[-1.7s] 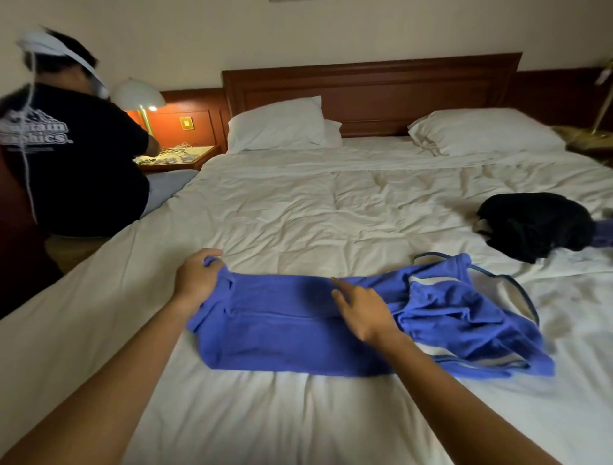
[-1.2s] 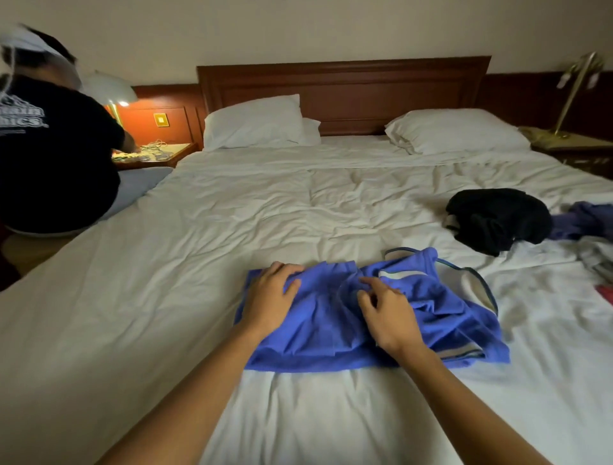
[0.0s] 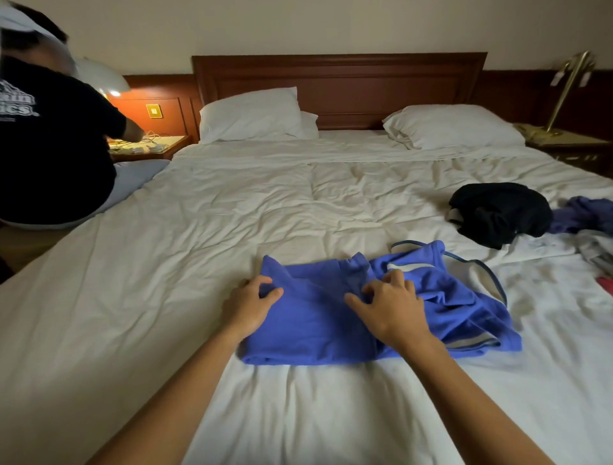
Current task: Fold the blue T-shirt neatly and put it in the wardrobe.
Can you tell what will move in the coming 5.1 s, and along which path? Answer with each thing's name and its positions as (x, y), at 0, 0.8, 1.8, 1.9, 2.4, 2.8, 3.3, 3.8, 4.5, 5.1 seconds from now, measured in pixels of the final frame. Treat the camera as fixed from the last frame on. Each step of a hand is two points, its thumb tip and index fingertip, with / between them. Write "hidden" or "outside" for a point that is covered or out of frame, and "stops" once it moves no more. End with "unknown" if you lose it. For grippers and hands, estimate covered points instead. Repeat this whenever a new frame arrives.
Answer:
blue polo T-shirt with white collar: (374, 312) (373, 314) (375, 312) (378, 309) (377, 309) (383, 313) (370, 310) (356, 305) (314, 319) (317, 320)
left hand: (278, 289)/(271, 281) (286, 253)/(276, 258) (295, 262)/(292, 249) (307, 279)/(303, 259) (301, 307)/(295, 282) (307, 301)/(301, 278) (339, 299)/(323, 274) (308, 275)/(311, 277) (274, 299)/(271, 291) (286, 307)/(280, 294)
right hand: (346, 296)/(364, 298) (352, 252)/(357, 263) (331, 264)/(343, 252) (327, 302)/(341, 286) (362, 317)/(361, 323) (333, 306)/(344, 284) (441, 287)/(463, 275) (419, 258)/(414, 229) (338, 306)/(334, 275) (344, 271)/(348, 253)

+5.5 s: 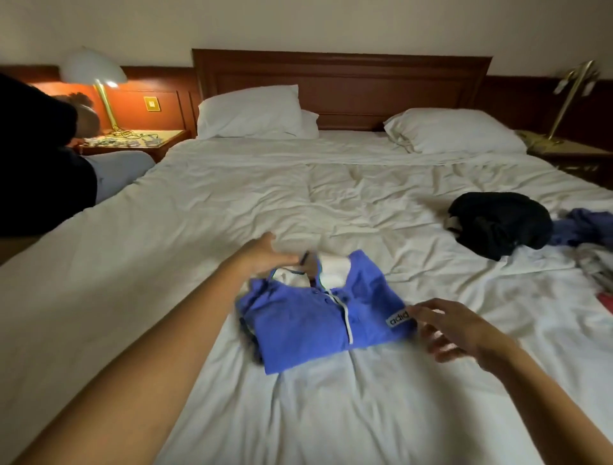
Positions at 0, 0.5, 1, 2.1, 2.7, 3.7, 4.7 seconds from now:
blue polo T-shirt with white collar: (324, 312) (324, 318) (330, 339) (330, 338) (329, 338) (329, 342) (331, 347)
left hand: (298, 261)/(274, 237) (281, 323)/(270, 310) (266, 308)/(259, 305) (290, 267)/(289, 283) (291, 273)/(295, 271) (295, 294)/(296, 272) (309, 271)/(295, 285)
right hand: (405, 314)/(407, 321) (376, 321)/(378, 324) (377, 312)/(388, 315) (372, 281)/(358, 276) (369, 289)/(365, 282) (350, 324)/(344, 296) (367, 273)/(372, 273)

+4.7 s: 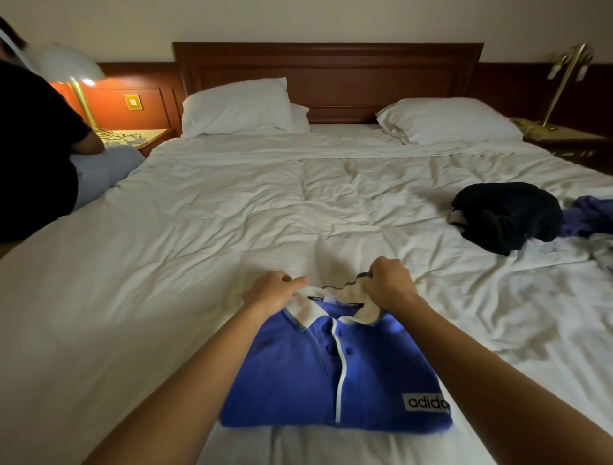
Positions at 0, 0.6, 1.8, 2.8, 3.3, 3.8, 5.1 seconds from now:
blue polo T-shirt with white collar: (335, 362) (335, 362) (333, 364) (331, 351) outside hidden hidden
left hand: (308, 278)/(293, 294) (293, 266)/(287, 282) (294, 291)/(284, 287) (303, 269)/(279, 280) outside unknown
right hand: (371, 278)/(376, 277) (383, 266)/(382, 260) (364, 298)/(363, 292) (349, 260)/(368, 282) outside unknown

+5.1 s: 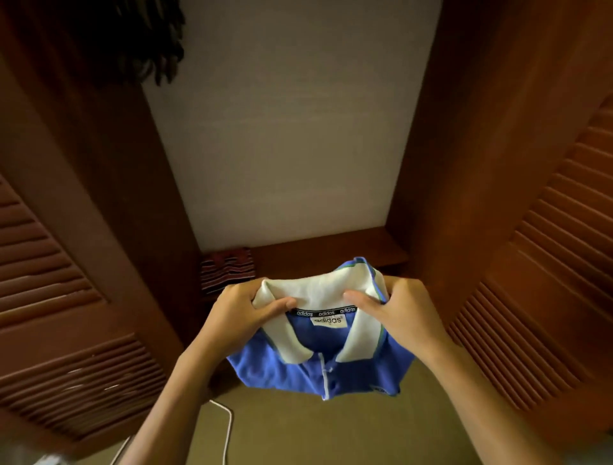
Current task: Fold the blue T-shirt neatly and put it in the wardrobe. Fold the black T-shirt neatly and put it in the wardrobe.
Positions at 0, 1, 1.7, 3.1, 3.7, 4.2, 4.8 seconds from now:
blue polo T-shirt with white collar: (321, 336) (275, 255) (281, 265) (274, 204) hidden hidden hidden
left hand: (294, 300)/(275, 305) (266, 239)/(264, 239) (276, 262)/(269, 254) (246, 205)/(247, 208) (220, 309)/(206, 328) outside unknown
right hand: (347, 295)/(381, 313) (281, 237)/(293, 244) (290, 263)/(290, 255) (268, 196)/(266, 201) (224, 245)/(225, 255) outside unknown

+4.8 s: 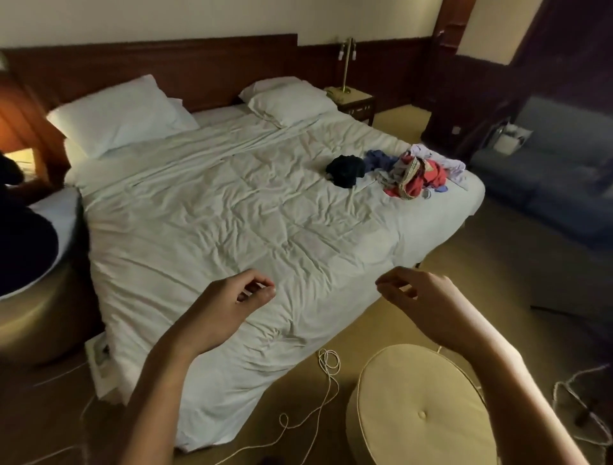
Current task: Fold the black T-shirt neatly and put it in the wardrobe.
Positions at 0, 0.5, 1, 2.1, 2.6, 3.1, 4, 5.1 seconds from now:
black T-shirt with graphic print: (346, 171) (346, 171) (346, 171) (340, 168) (296, 188) (304, 213) (321, 219) (330, 217)
left hand: (272, 288)/(277, 287) (287, 195)/(288, 197) (302, 152)/(301, 157) (322, 160)/(320, 160) (264, 169)/(265, 170) (291, 228)/(281, 221) (292, 192)/(284, 187) (306, 180)/(304, 177)
right hand: (379, 287)/(373, 285) (345, 183)/(344, 187) (348, 151)/(348, 153) (340, 160)/(342, 162) (290, 164)/(286, 175) (311, 185)/(313, 190) (341, 186)/(339, 180) (319, 212)/(314, 205)

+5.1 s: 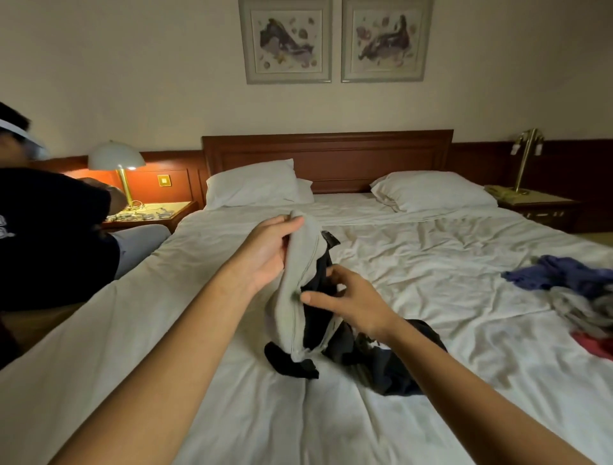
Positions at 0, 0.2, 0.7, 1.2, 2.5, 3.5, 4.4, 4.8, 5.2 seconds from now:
black T-shirt with graphic print: (335, 321) (347, 318) (373, 274) (295, 192) (362, 373) (331, 295) (312, 285) (312, 334) (321, 372)
left hand: (303, 221)/(311, 220) (312, 200)/(330, 212) (347, 322)/(349, 283) (213, 133)/(220, 127) (351, 366)/(342, 353) (245, 259)/(234, 254) (235, 319)/(237, 314) (202, 379)/(226, 374) (211, 384)/(194, 368)
right hand: (301, 295)/(313, 282) (306, 256)/(322, 270) (352, 144)/(344, 151) (400, 9)/(393, 18) (405, 333)/(403, 341) (434, 259)/(437, 247) (410, 311)/(381, 304) (433, 396)/(392, 387) (422, 392)/(419, 372)

